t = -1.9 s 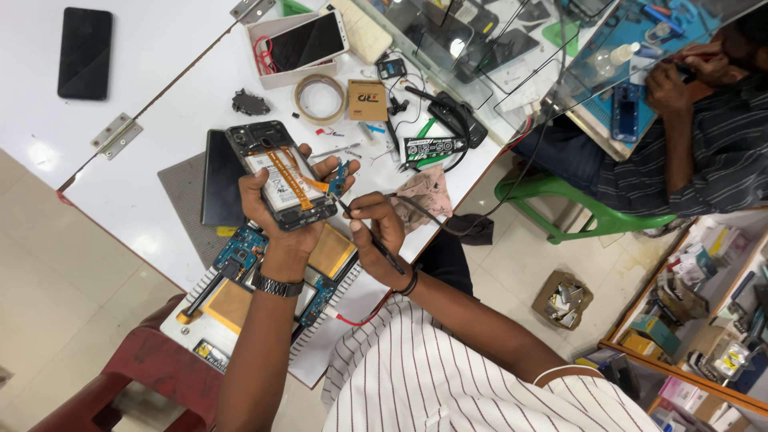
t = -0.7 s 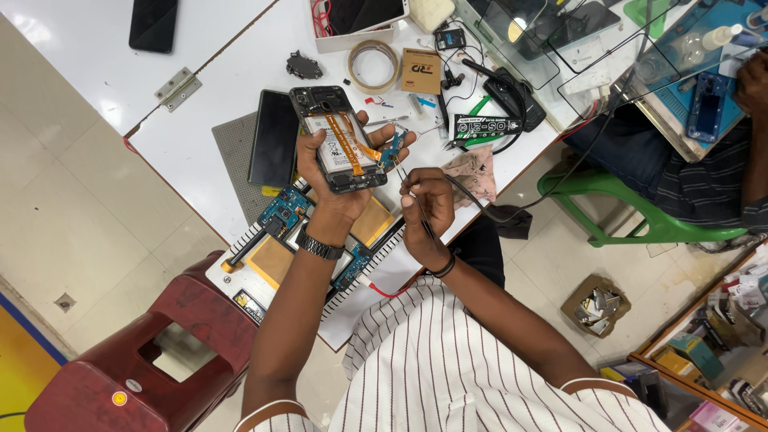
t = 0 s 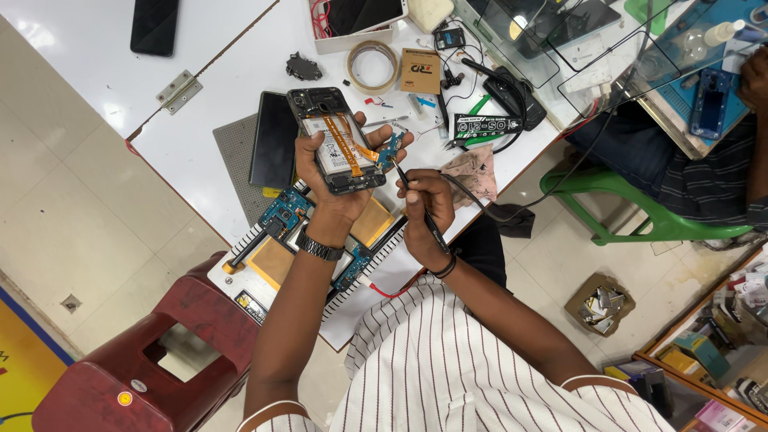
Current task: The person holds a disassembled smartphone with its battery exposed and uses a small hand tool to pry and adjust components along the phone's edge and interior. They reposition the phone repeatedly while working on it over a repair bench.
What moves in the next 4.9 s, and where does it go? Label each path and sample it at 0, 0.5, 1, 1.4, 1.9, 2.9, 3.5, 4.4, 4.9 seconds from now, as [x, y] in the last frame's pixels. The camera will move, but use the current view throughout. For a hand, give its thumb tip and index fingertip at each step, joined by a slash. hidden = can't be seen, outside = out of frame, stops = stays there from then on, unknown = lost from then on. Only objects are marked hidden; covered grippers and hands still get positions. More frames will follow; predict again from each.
disassembled smartphone with exposed battery: [336, 140] [334, 141] [335, 141] [315, 145] [308, 142] stops
black metal tweezers: [421, 209] [418, 210] [419, 211] [409, 212] [396, 212] stops
left hand: [315, 124]/[365, 104] [314, 128]/[362, 107] [313, 128]/[364, 107] [292, 136]/[333, 110] [290, 139]/[331, 113] [289, 135]/[320, 107] [297, 132]/[339, 111] stops
right hand: [409, 187]/[413, 177] [403, 191]/[409, 184] [404, 195]/[410, 188] [394, 191]/[391, 177] [383, 201]/[385, 179] [378, 198]/[380, 182] [380, 197]/[385, 180] [378, 200]/[381, 183] [375, 202]/[379, 187]

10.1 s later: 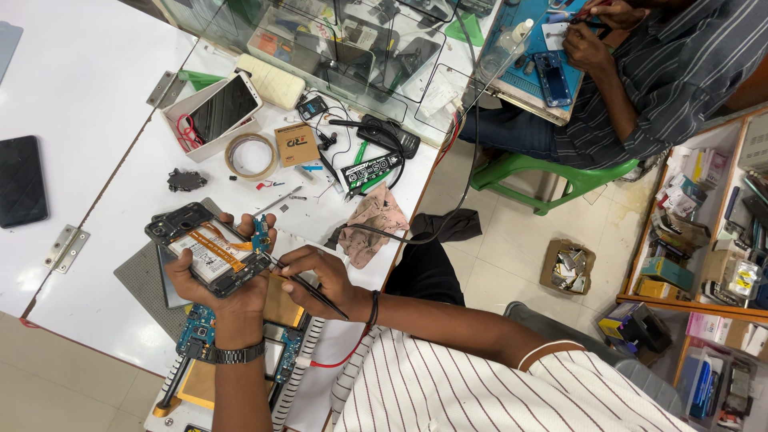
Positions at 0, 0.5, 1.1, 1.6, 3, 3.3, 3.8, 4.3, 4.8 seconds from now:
left hand: [183, 250]/[216, 215] [181, 246]/[210, 211] [190, 236]/[231, 199] [201, 242]/[236, 199] [198, 245]/[236, 206] [198, 247]/[234, 207] [196, 248]/[220, 211] stops
right hand: [284, 283]/[289, 270] [286, 282]/[291, 270] [298, 276]/[300, 264] [301, 281]/[303, 270] [295, 287]/[296, 277] [295, 287]/[295, 278] [293, 289]/[296, 280] [293, 284]/[295, 274] [291, 281]/[293, 267]

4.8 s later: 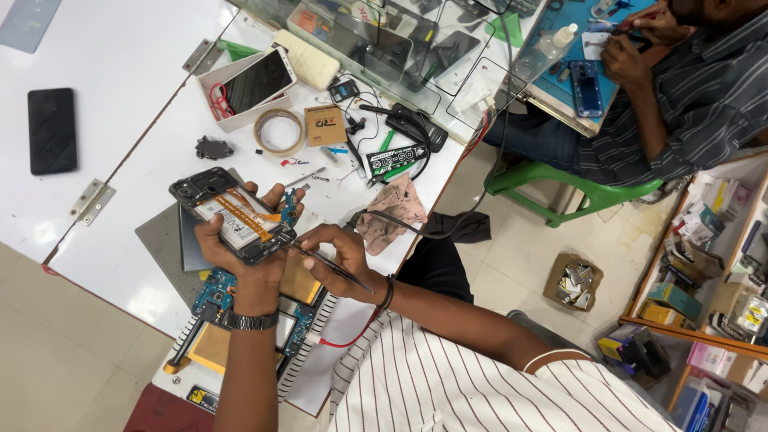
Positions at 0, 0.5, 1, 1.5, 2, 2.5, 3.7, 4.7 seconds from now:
black metal tweezers: [332, 266] [334, 264] [337, 238] [342, 251] [336, 272] [334, 274] [345, 284] [321, 278]
left hand: [215, 214]/[249, 182] [216, 213]/[252, 179] [221, 214]/[256, 175] [225, 214]/[257, 174] [221, 217]/[249, 176] [225, 219]/[254, 177] [231, 216]/[263, 179] [232, 216]/[265, 182]
right hand: [305, 258]/[308, 244] [309, 253]/[312, 242] [323, 233]/[325, 221] [325, 243]/[323, 232] [316, 264]/[316, 258] [316, 267]/[316, 261] [323, 272]/[324, 263] [301, 263]/[299, 274]

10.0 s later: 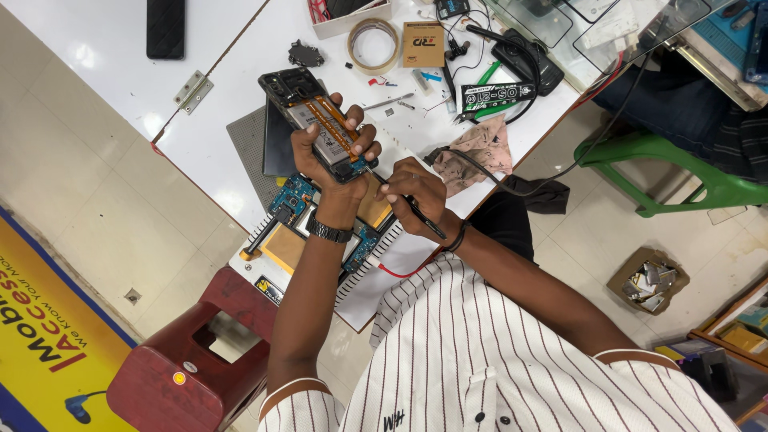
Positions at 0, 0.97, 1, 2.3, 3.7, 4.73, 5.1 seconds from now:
black metal tweezers: [408, 203] [403, 209] [403, 209] [399, 205] [405, 208] [424, 205] [425, 204]
left hand: [311, 127]/[339, 96] [312, 125]/[343, 98] [312, 125]/[343, 98] [315, 126]/[349, 98] [311, 130]/[351, 88] [319, 137]/[358, 89] [321, 137]/[359, 89]

